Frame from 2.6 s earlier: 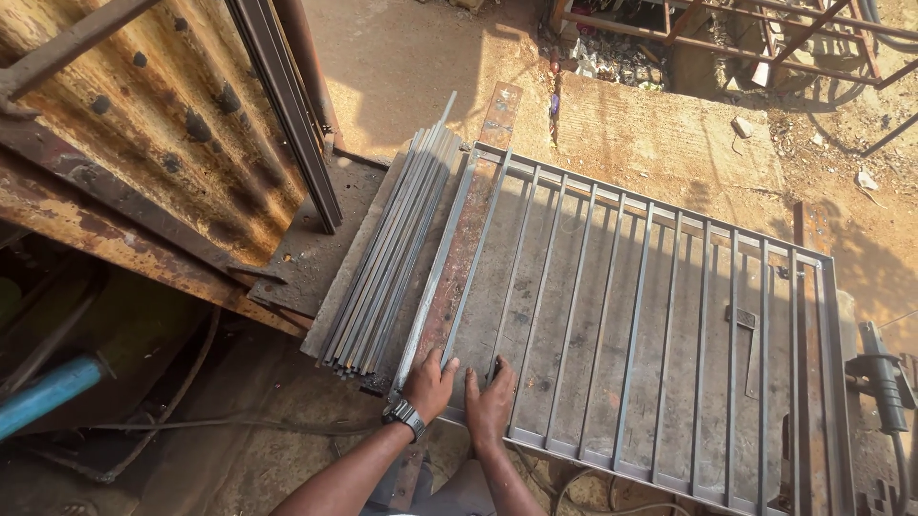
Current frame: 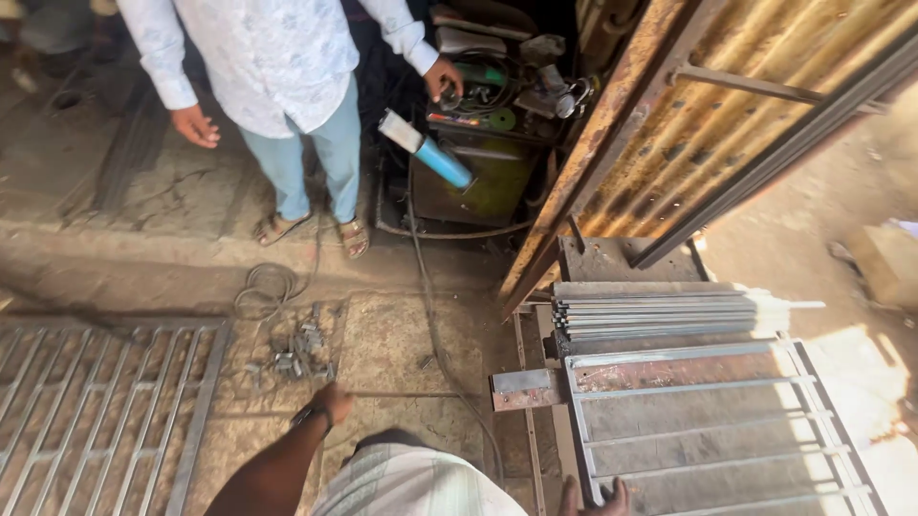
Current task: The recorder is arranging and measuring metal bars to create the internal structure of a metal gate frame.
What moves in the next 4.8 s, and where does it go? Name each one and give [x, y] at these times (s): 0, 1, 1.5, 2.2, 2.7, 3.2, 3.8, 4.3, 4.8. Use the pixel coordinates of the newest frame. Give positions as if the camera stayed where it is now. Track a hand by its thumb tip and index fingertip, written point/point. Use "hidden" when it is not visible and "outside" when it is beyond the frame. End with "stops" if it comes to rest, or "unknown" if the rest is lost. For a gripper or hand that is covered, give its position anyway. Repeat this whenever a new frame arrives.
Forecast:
left hand: [356, 396]/[343, 393] [330, 388]/[320, 383] [373, 401]/[368, 393] outside/[471, 513] outside outside/[703, 491] [712, 466]/[710, 442] [687, 391]/[687, 373] [583, 349]/[581, 340]

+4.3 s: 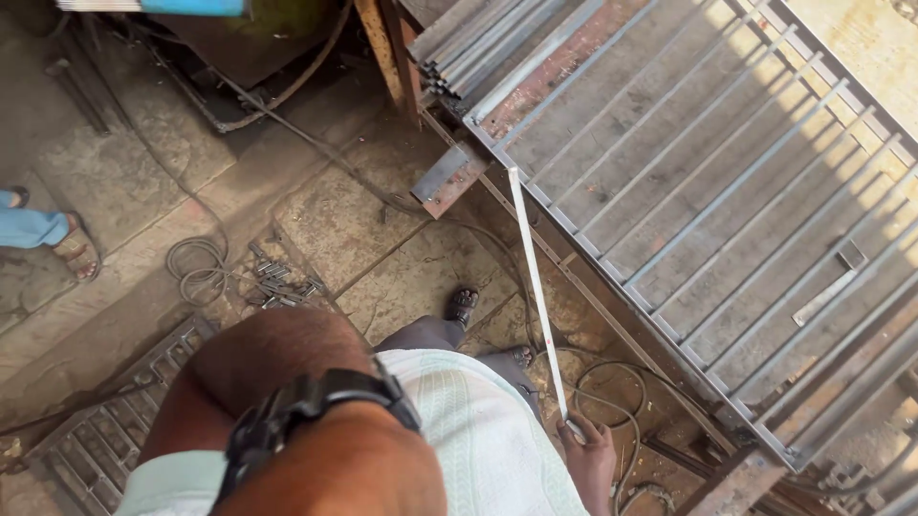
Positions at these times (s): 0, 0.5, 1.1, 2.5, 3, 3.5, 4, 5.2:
white and green tape measure: [575, 431] [582, 461] outside outside outside outside outside [740, 393]
left hand: [465, 200]/[464, 168] [469, 158]/[464, 148] [561, 261]/[559, 213] [637, 335]/[640, 290] [685, 392]/[701, 351] [736, 435]/[750, 398] [723, 458]/[741, 431] [618, 295]/[604, 283]
right hand: [561, 425]/[572, 414] [569, 451]/[581, 443] outside/[585, 514] [646, 502]/[653, 500] outside outside outside [724, 387]/[732, 383]

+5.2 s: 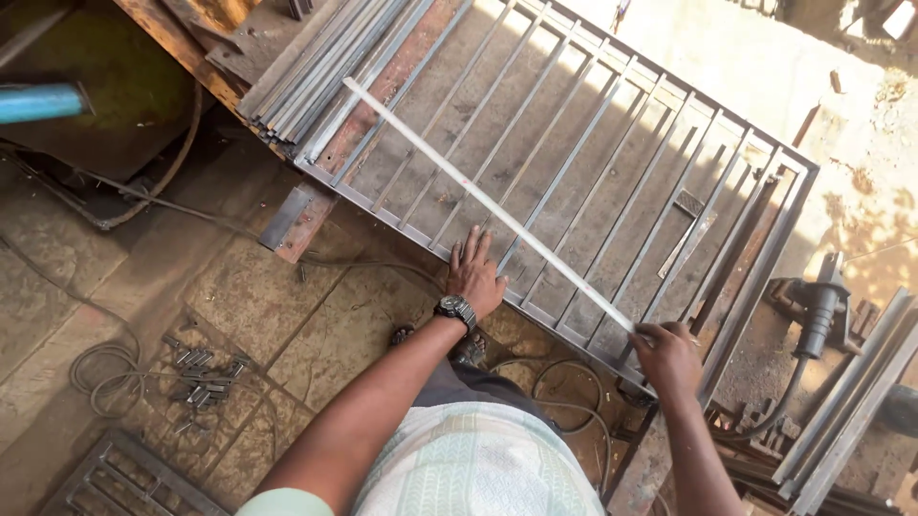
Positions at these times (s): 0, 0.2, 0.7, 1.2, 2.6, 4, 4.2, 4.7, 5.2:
white and green tape measure: [645, 340] [627, 326] [647, 334] [648, 342] [481, 278] [437, 244] stops
bluish square metal bar: [567, 162] [567, 162] [567, 162] [555, 194] [561, 178] [544, 206] [546, 204] stops
left hand: [503, 280]/[488, 272] [502, 277]/[487, 273] [500, 273]/[488, 268] [508, 279]/[497, 277] [500, 286]/[490, 274] [500, 287]/[491, 285] stops
right hand: [629, 339]/[638, 332] [613, 324]/[620, 315] [634, 337]/[641, 326] [637, 345]/[639, 335] [509, 264]/[509, 268] [462, 240]/[442, 242] stops

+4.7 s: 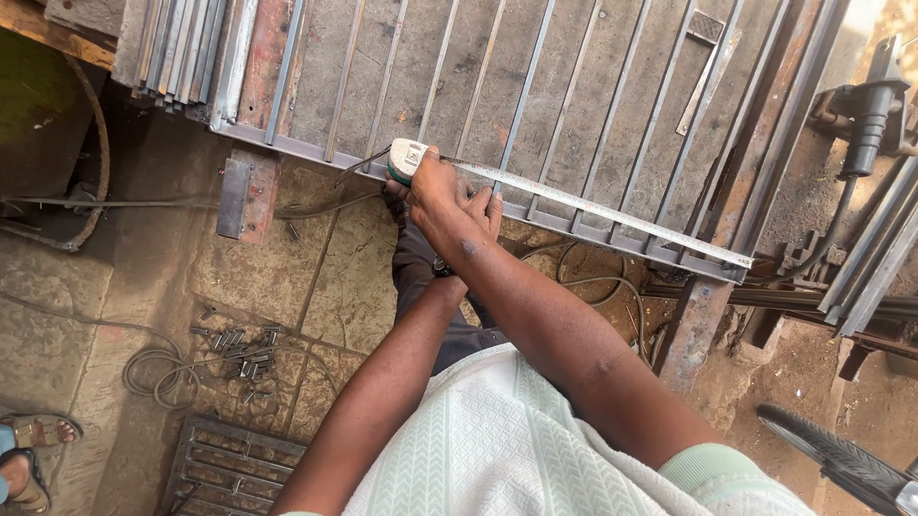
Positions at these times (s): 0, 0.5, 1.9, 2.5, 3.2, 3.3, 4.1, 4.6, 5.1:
white and green tape measure: [407, 159] [407, 159] [407, 163] [409, 161] [506, 231] [520, 244] [568, 183] stops
bluish square metal bar: [529, 75] [532, 68] [537, 78] [539, 70] [530, 26] [528, 22] [529, 50] stops
left hand: [497, 195]/[486, 190] [498, 196]/[491, 195] [507, 200]/[494, 196] [499, 224]/[500, 196] [496, 194]/[483, 180] [492, 180]/[481, 176] [497, 188]/[485, 181] stops
right hand: [435, 147]/[413, 153] [433, 145]/[413, 153] [434, 150]/[421, 159] [435, 147]/[422, 156] [528, 212]/[524, 208] [537, 224]/[536, 218] [562, 183]/[558, 181] [568, 194]/[563, 188] [569, 194]/[566, 186]

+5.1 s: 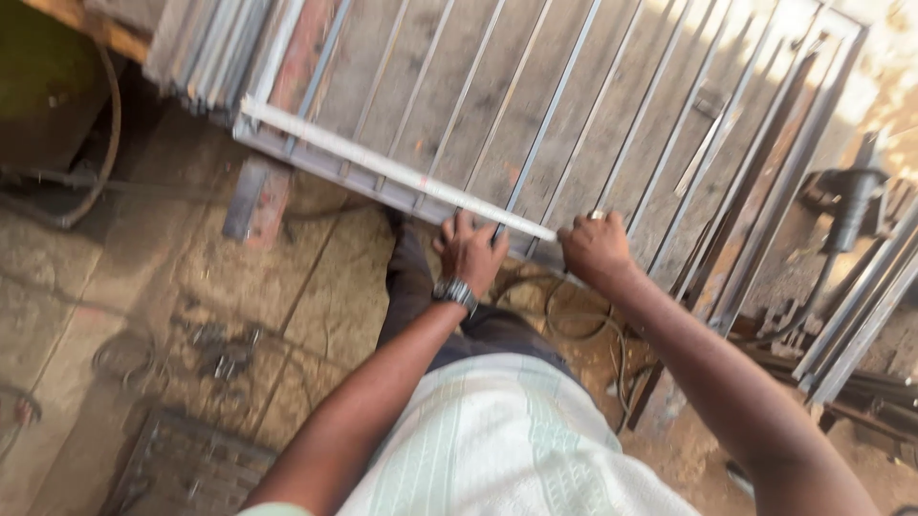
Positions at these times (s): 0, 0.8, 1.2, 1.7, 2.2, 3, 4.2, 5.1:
white and green tape measure: [568, 239] outside outside outside outside [628, 173] [440, 232] [454, 227]
bluish square metal bar: [546, 118] [555, 88] [554, 111] [554, 93] [553, 92] [557, 81] [543, 114] [538, 145]
left hand: [507, 238]/[498, 232] [573, 46]/[562, 20] [590, 8]/outside outside [589, 4]/outside [502, 217]/[493, 199] [507, 207]/[497, 193] [505, 226]/[498, 211]
right hand: [574, 249]/[572, 241] outside outside outside outside [625, 167]/[637, 150] [438, 222]/[448, 224] [441, 216]/[430, 228]

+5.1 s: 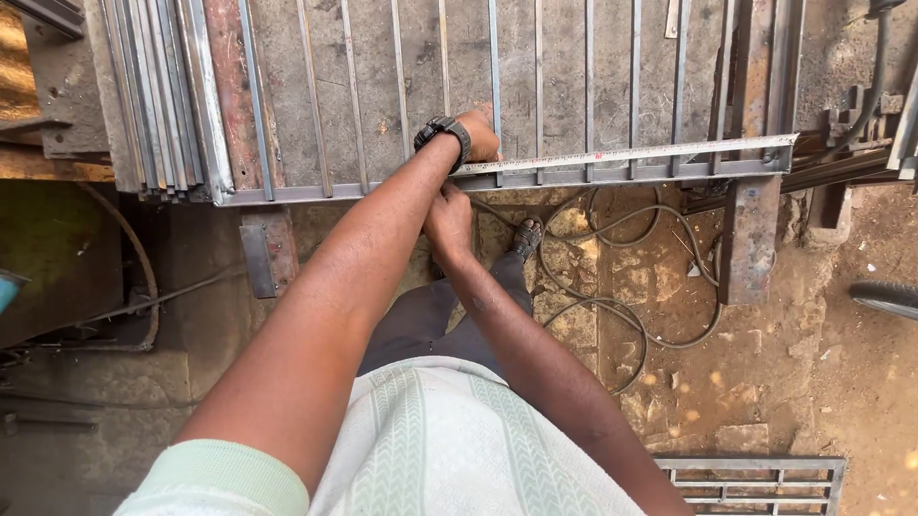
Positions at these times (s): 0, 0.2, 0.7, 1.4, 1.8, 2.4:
white and green tape measure: [446, 188] [446, 187] [503, 266] [808, 106] [779, 73] [769, 86]
bluish square metal bar: [495, 60] [496, 55] [487, 13] outside [479, 5] [471, 21]
left hand: [498, 163]/[486, 150] [495, 162]/[484, 155] [495, 155]/[482, 145] [487, 150]/[476, 134] [484, 130]/[464, 109] [474, 75]/[462, 75]
right hand: [423, 183]/[420, 200] [425, 183]/[421, 195] [508, 261]/[513, 251] [843, 100]/[854, 94] [790, 59]/[795, 43] [849, 5]/outside

